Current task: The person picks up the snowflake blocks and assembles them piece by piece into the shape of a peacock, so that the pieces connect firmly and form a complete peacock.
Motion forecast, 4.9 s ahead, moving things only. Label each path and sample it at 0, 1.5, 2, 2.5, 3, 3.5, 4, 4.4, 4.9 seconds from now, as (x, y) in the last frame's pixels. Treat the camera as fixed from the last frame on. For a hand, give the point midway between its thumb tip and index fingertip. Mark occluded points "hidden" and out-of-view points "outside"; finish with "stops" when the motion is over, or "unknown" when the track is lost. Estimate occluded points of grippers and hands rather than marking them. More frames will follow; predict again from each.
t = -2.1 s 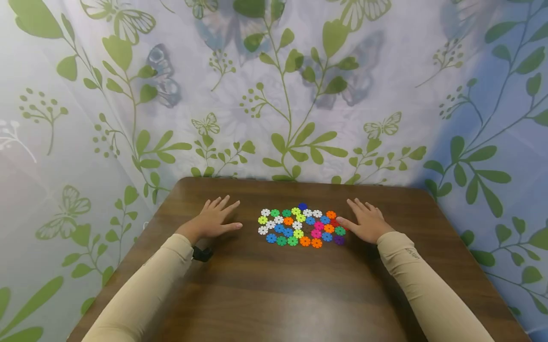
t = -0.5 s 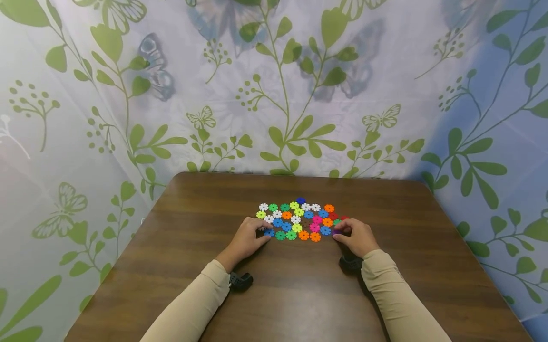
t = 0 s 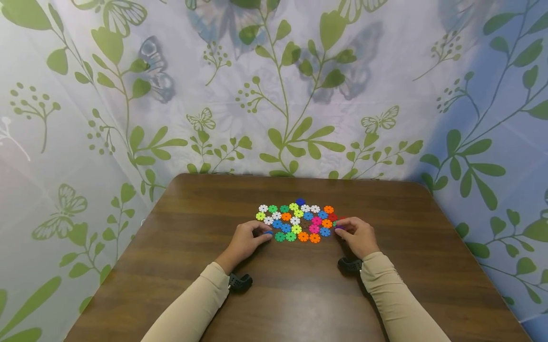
light blue snowflake block: (268, 232) (288, 232) (288, 235) (276, 224) stops
purple snowflake block: (338, 228) (294, 231) (294, 235) (283, 226) (283, 227) stops
left hand: (275, 234) (291, 232) (291, 235) (280, 226) stops
right hand: (341, 228) (298, 233) (298, 236) (331, 219) (330, 233) (330, 235) (329, 236) (328, 236) (323, 230)

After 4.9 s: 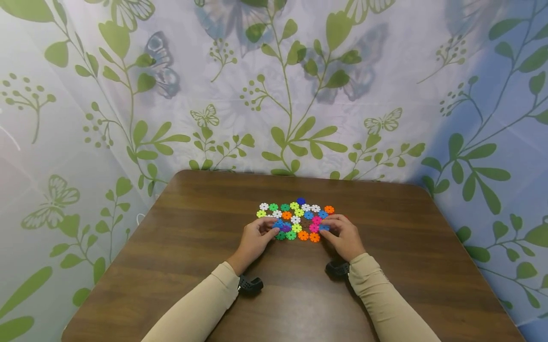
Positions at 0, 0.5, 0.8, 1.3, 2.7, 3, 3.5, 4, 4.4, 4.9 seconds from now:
light blue snowflake block: (324, 228) (295, 229) (290, 230) (290, 234) (279, 222) (280, 223) (281, 223) (283, 226) (287, 229) (291, 236)
green snowflake block: (338, 224) (338, 224) (338, 224) (338, 224) (339, 224) (338, 225) (338, 226) (339, 224) (324, 224) (301, 232)
right hand: (324, 229) (301, 230) (294, 231) (294, 233) (340, 226) (340, 226) (340, 227) (342, 221) (330, 218) (307, 227)

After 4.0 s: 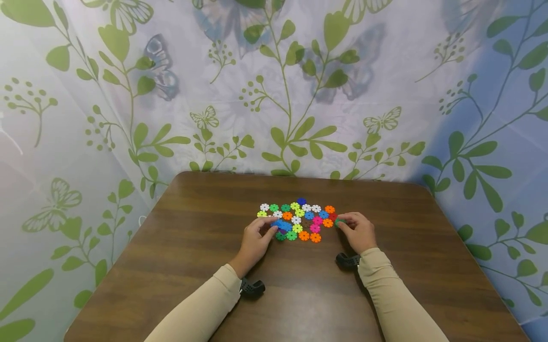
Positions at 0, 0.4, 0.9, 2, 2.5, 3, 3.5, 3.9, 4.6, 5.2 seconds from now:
light blue snowflake block: (277, 223) (280, 225) (286, 230) hidden hidden hidden hidden hidden hidden hidden
light blue snowflake block: (283, 226) (287, 229) (291, 236) hidden hidden (287, 229) stops
green snowflake block: (339, 223) (324, 224) (301, 232) (292, 238) stops
red snowflake block: (345, 220) (345, 220) (345, 220) (345, 220) (345, 220) (345, 220) (342, 220) (342, 223) (340, 226) (324, 226)
left hand: (281, 224) (285, 227) (289, 234) stops
right hand: (342, 221) (330, 218) (307, 227) (298, 236) (305, 229) (339, 219) (350, 222) (350, 224) (343, 228) (329, 228)

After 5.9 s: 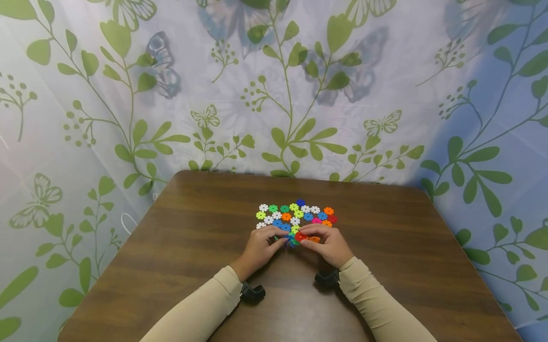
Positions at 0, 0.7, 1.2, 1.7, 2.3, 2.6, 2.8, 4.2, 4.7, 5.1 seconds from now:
red snowflake block: (301, 237) (298, 240) (298, 241) (296, 232) hidden hidden hidden hidden hidden (291, 229)
red snowflake block: (333, 219) (333, 219) (333, 219) (333, 219) (333, 219) (333, 219) (333, 219) (333, 222) (330, 222) (320, 222)
left hand: (292, 238) (293, 240) (294, 240) (292, 234) (284, 226) (283, 227) (282, 227) (287, 229) stops
right hand: (305, 238) (300, 240) (301, 239) (307, 229) (326, 225) (330, 225) (335, 222) (337, 223) (333, 223) (325, 223)

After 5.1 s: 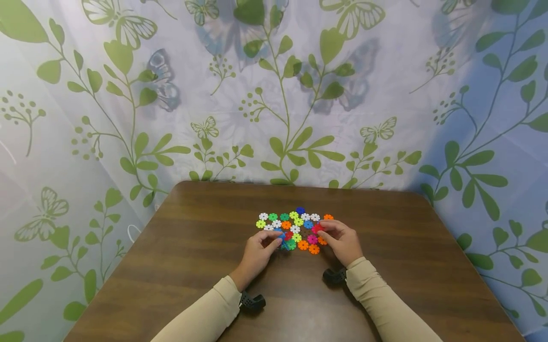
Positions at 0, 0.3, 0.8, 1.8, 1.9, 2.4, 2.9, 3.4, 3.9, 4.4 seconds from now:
red snowflake block: (289, 236) (290, 240) hidden hidden hidden hidden hidden hidden (271, 225) (272, 229)
red snowflake block: (317, 229) (304, 233) (294, 242) (293, 246) (294, 246) hidden hidden hidden hidden hidden
orange snowflake block: (323, 240) (323, 240) (323, 240) (323, 240) (323, 240) (323, 240) (319, 238) (321, 239) (317, 234) (304, 236)
left hand: (286, 238) (288, 239) (290, 243) (292, 248) (293, 247) (283, 236) (279, 233) (280, 233) (277, 232) (281, 236)
right hand: (323, 229) (310, 235) (300, 243) (299, 247) (299, 246) (318, 237) (323, 241) (325, 240) (323, 234) (310, 237)

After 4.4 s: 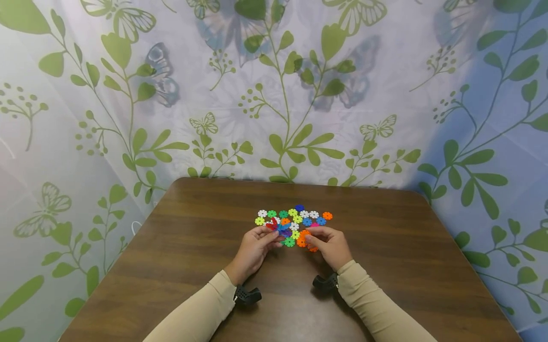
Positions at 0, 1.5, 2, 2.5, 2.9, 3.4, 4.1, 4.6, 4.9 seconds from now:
purple snowflake block: (287, 233) (290, 246) (291, 248) (290, 243) hidden hidden hidden hidden hidden
red snowflake block: (271, 226) (272, 240) (273, 243) (271, 239) hidden hidden hidden (270, 232) (274, 234)
orange snowflake block: (305, 235) (297, 244) (296, 245) (295, 241) (289, 234) (285, 229) (284, 233) (290, 245) (291, 248)
orange snowflake block: (312, 248) (312, 248) (312, 248) (312, 248) (312, 248) (312, 248) (313, 245) (310, 236) (303, 239)
left hand: (280, 233) (291, 245) (292, 249) (290, 242) (279, 232) (277, 229) (278, 230) (287, 239) (290, 243)
right hand: (309, 234) (302, 246) (302, 247) (304, 239) (320, 236) (316, 249) (313, 246) (314, 235) (308, 237)

